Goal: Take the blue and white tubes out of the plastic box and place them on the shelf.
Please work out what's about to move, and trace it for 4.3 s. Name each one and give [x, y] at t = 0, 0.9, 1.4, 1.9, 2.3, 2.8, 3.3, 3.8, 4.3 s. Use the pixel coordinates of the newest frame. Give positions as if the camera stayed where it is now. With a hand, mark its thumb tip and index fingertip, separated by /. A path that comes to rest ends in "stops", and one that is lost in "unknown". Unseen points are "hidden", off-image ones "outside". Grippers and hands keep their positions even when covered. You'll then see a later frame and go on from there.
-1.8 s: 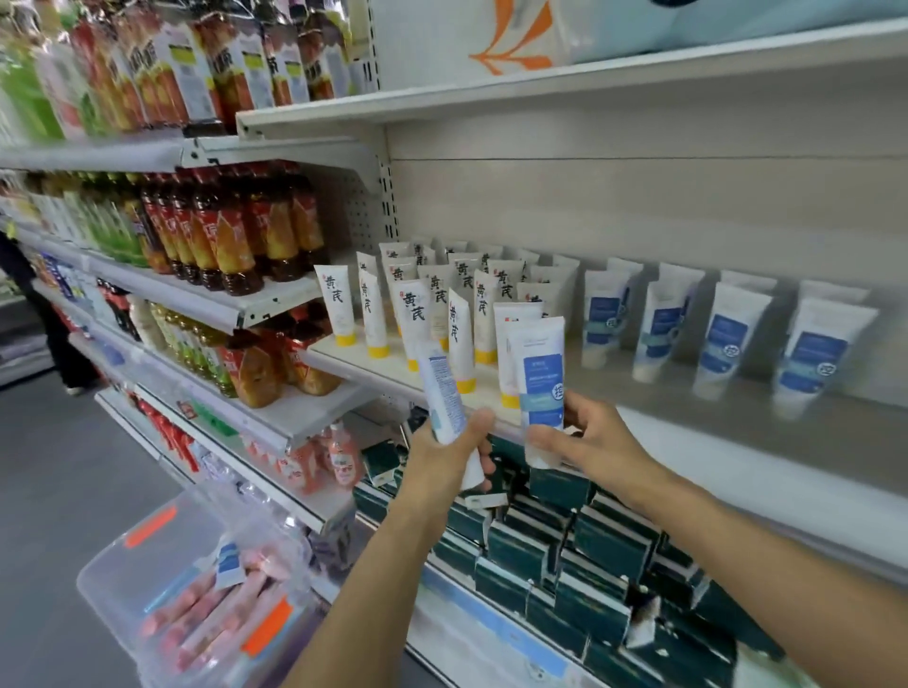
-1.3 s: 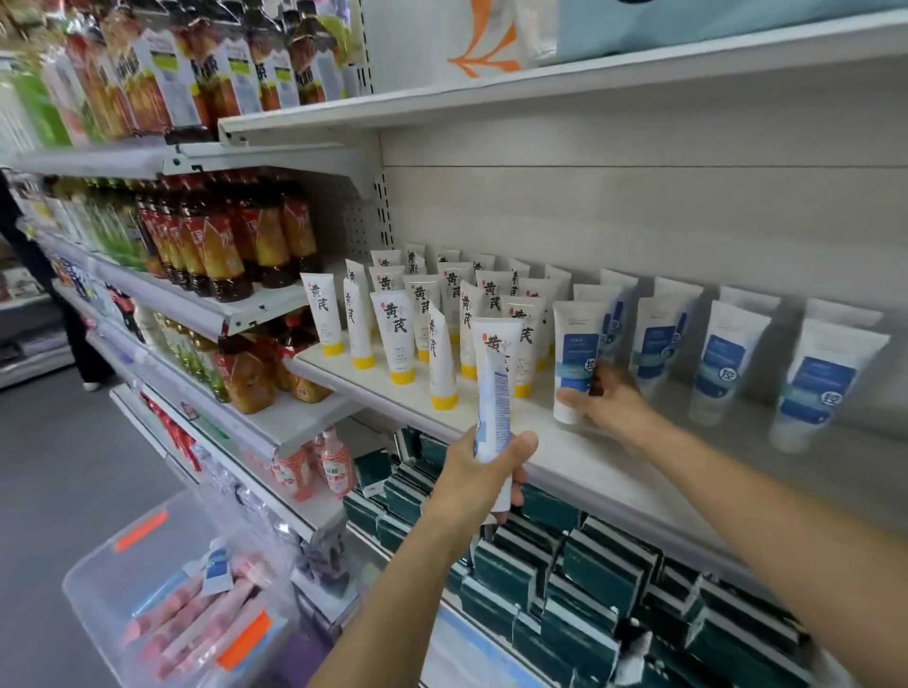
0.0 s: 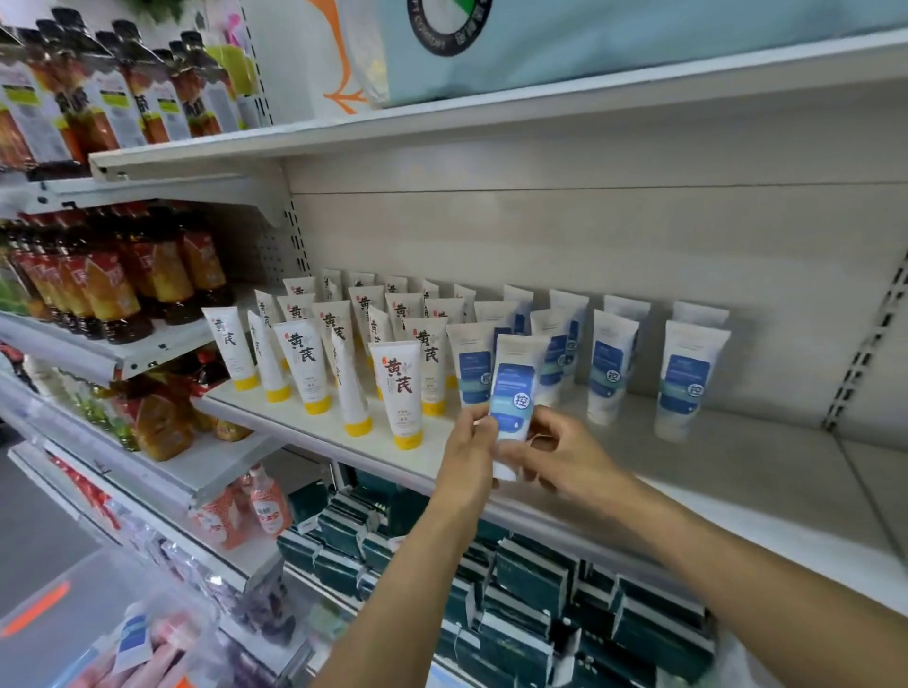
blue and white tube: [514, 400] [542, 381] stops
left hand: [486, 416]/[504, 408] [486, 431]/[492, 423] [470, 435]/[479, 428] [393, 471]/[405, 459] [195, 561]/[210, 549] outside outside/[3, 658] outside outside
right hand: [493, 445]/[497, 425] [523, 419]/[547, 395] [536, 441]/[566, 417] [427, 459]/[437, 458] [248, 544]/[251, 539] [61, 656]/[76, 638] [74, 651]/[75, 642] [159, 672]/[168, 665] [174, 656]/[182, 651]

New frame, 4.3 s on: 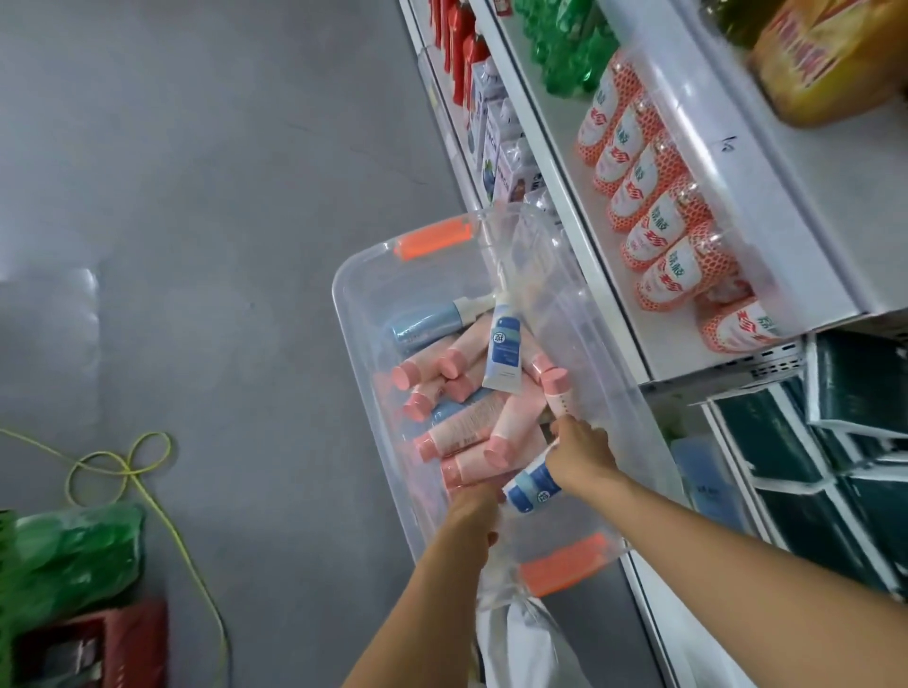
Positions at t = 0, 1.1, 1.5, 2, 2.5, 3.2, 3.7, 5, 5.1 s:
blue and white tube: [536, 482] [437, 396] [439, 396] [431, 395] outside hidden hidden hidden hidden
blue and white tube: [504, 345] [499, 334] [481, 350] [551, 404] outside hidden hidden hidden hidden
left hand: [502, 473]/[499, 486] [454, 386]/[454, 391] [473, 404]/[467, 397] [489, 383]/[484, 380] outside unknown
right hand: [564, 446]/[561, 429] [481, 354]/[519, 338] [464, 389]/[486, 371] [553, 470]/[574, 433] outside unknown

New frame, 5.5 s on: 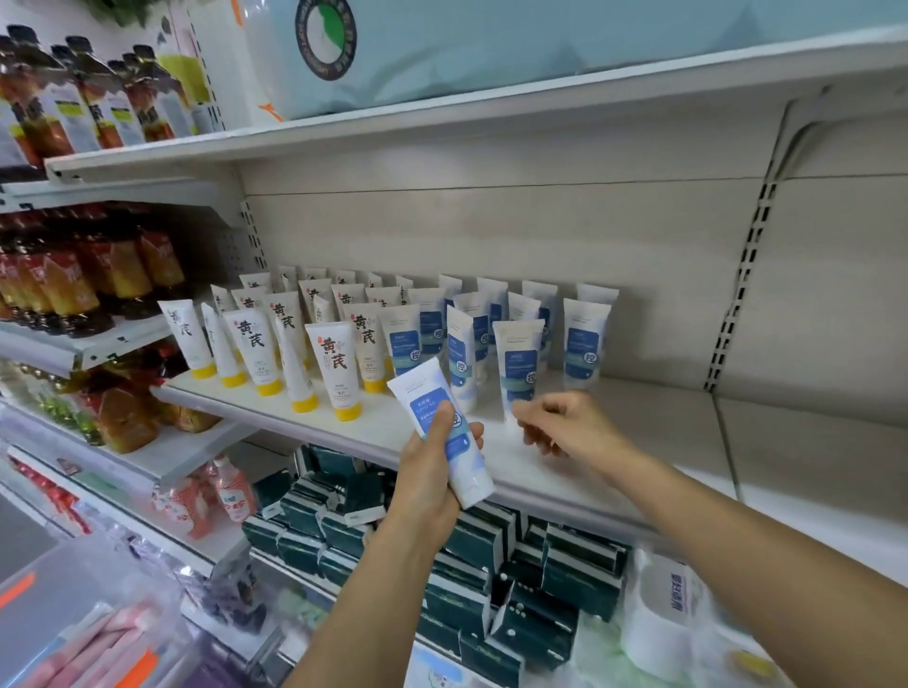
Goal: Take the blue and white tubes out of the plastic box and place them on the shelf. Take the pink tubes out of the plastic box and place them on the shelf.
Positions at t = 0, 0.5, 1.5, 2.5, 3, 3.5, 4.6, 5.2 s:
blue and white tube: [443, 430] [551, 385] [580, 376] stops
pink tube: [96, 656] [96, 656] [96, 656] [96, 656] [96, 656] [96, 656] [120, 647] [105, 638]
pink tube: hidden hidden hidden hidden hidden outside [80, 623] [50, 634]
left hand: [449, 404]/[465, 408] [549, 392]/[545, 392] [516, 416]/[515, 412] [282, 468]/[295, 464] outside outside [77, 645]/[66, 637] [56, 637]/[66, 652]
right hand: [512, 408]/[519, 425] [534, 450]/[532, 419] [557, 436]/[594, 408] [304, 470]/[320, 475] [63, 586]/[76, 580] [30, 620]/[40, 611] [87, 680]/[137, 618] [90, 646]/[125, 628]

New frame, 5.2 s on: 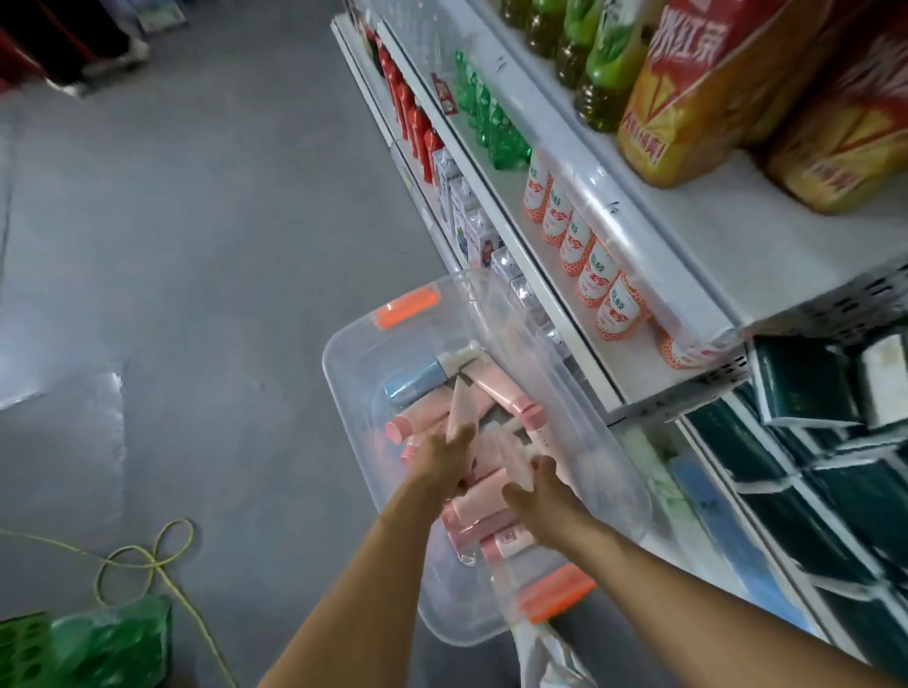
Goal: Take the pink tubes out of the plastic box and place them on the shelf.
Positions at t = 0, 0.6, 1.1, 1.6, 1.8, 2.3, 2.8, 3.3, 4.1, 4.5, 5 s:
pink tube: [514, 461] outside hidden hidden hidden hidden hidden hidden hidden hidden hidden
pink tube: [460, 414] [511, 596] outside hidden hidden hidden hidden hidden hidden hidden hidden
left hand: [468, 429]/[469, 443] [632, 661]/[618, 625] unknown
right hand: [509, 483]/[535, 460] outside/[726, 670] unknown

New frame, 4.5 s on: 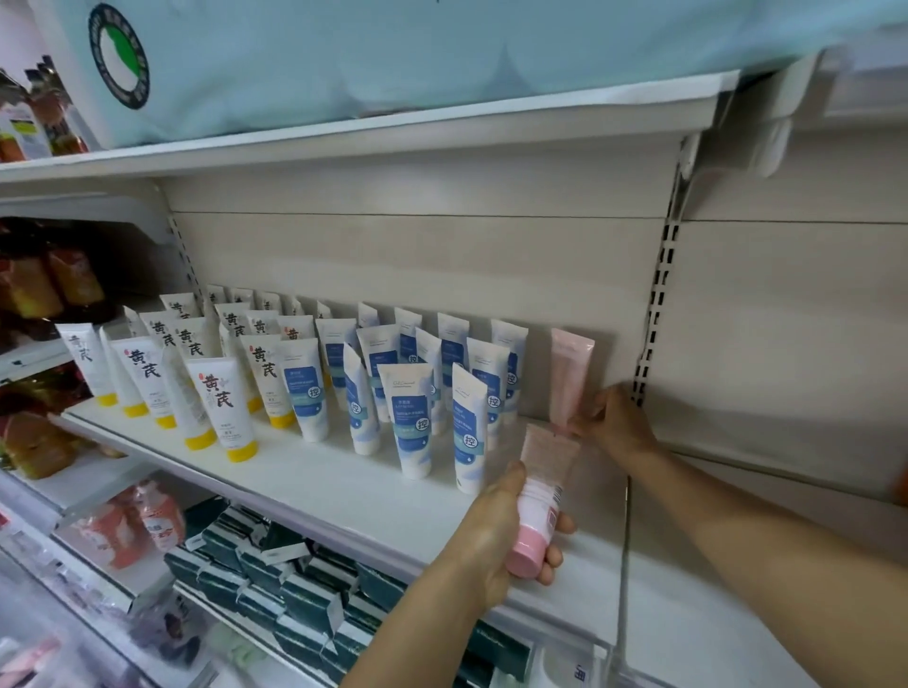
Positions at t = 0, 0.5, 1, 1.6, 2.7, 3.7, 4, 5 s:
pink tube: [538, 496] [594, 445] [642, 425] [630, 399] stops
left hand: [521, 464]/[553, 492] [605, 472]/[582, 433] [658, 470]/[612, 412] [623, 457]/[605, 433] [588, 463]/[589, 446] [133, 610]/[141, 587] outside outside
right hand: [565, 425]/[587, 419] [627, 386]/[596, 445] [619, 473]/[610, 444] [616, 431]/[627, 396] [653, 432]/[658, 430] [165, 561]/[163, 582] outside outside

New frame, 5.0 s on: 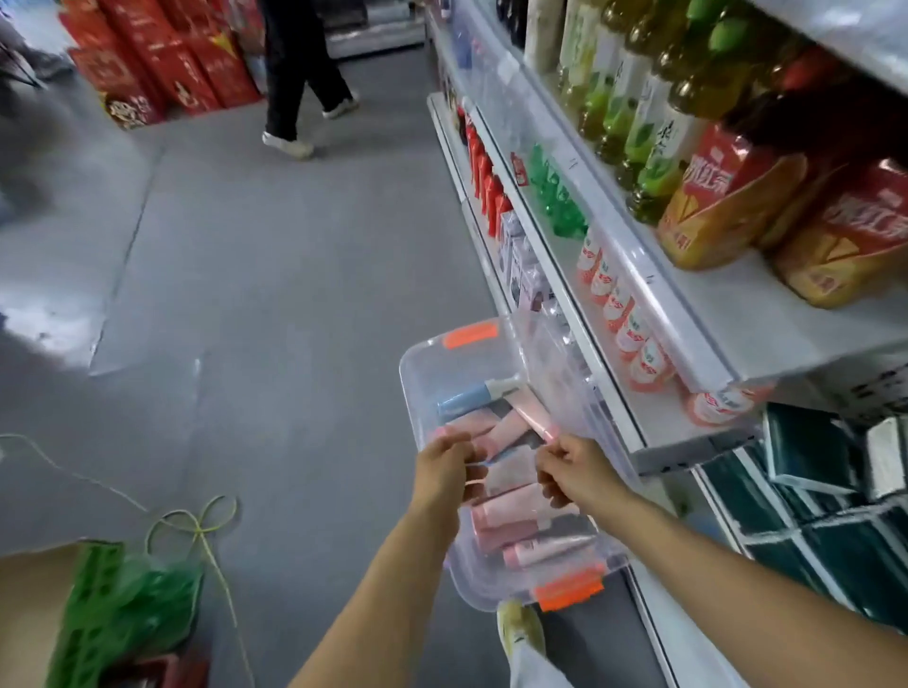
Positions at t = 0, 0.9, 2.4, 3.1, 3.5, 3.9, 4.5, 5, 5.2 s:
pink tube: [502, 434] [504, 420] outside hidden hidden hidden hidden hidden hidden
pink tube: [465, 426] [482, 417] outside hidden hidden hidden hidden hidden hidden
left hand: [468, 454]/[480, 441] [483, 422]/[480, 432] outside unknown
right hand: [544, 457]/[541, 467] [504, 423]/[504, 435] outside unknown

